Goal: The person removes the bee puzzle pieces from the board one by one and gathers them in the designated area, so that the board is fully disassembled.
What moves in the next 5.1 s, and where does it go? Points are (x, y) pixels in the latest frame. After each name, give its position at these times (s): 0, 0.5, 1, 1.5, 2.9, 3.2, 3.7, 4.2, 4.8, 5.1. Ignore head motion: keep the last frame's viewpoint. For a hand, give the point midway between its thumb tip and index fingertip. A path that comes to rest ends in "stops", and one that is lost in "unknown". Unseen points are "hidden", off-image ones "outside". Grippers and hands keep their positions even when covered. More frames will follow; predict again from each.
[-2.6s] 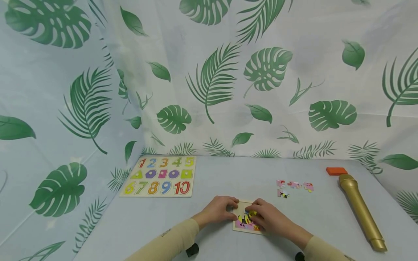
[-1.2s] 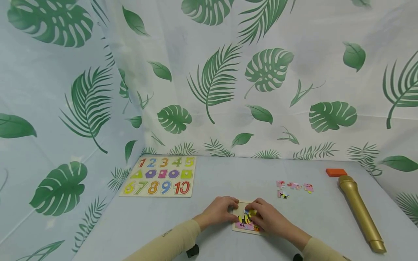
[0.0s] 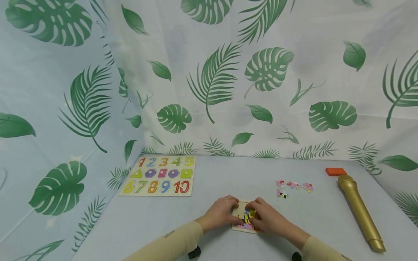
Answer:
puzzle piece with blue wing and stripes: (248, 216) (247, 216) (248, 216) (249, 215) (292, 194) stops
right hand: (254, 214) (254, 214) (254, 214) (254, 212) (297, 193) (300, 194) (300, 194) (300, 194) (275, 204) (265, 216)

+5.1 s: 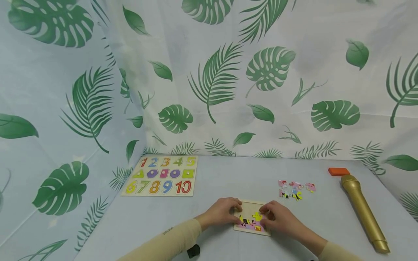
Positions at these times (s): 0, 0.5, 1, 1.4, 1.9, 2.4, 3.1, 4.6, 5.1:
puzzle piece with yellow bee face: (258, 216) (258, 216) (258, 217) (258, 216) (258, 216) (259, 215) (294, 191) (314, 198) (313, 200)
right hand: (266, 217) (264, 218) (263, 218) (263, 217) (262, 217) (264, 215) (300, 191) (321, 199) (320, 200)

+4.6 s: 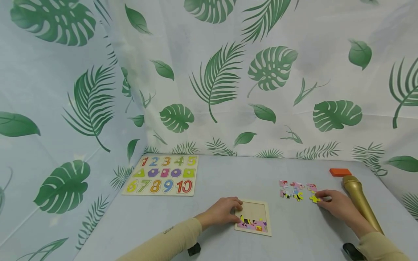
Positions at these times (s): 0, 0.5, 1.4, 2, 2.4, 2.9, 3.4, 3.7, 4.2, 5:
right hand: (322, 199) (321, 201) (319, 200) (302, 201) (260, 222) (248, 221) (248, 221) (249, 221) (248, 220) (246, 222)

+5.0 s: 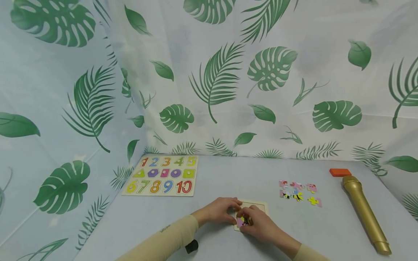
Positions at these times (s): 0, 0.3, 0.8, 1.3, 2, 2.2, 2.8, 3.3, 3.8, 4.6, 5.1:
pink corner puzzle piece with stripes: (242, 221) (242, 221) (243, 221) (247, 216) (287, 205) stops
right hand: (245, 223) (245, 223) (246, 223) (252, 216) (291, 204) (290, 205) (290, 204) (289, 204) (286, 203) (255, 224) (255, 226)

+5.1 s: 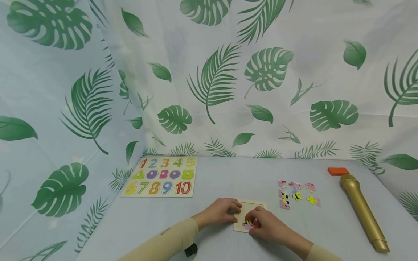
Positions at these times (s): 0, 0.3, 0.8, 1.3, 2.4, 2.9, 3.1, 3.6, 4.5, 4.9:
pink puzzle piece with bee legs: (248, 225) (248, 225) (249, 225) (249, 225) (249, 225) (250, 225) (251, 225) (270, 210) (300, 209) (299, 208)
right hand: (254, 226) (254, 226) (255, 225) (253, 226) (252, 225) (252, 225) (253, 225) (272, 210) (302, 208) (303, 208)

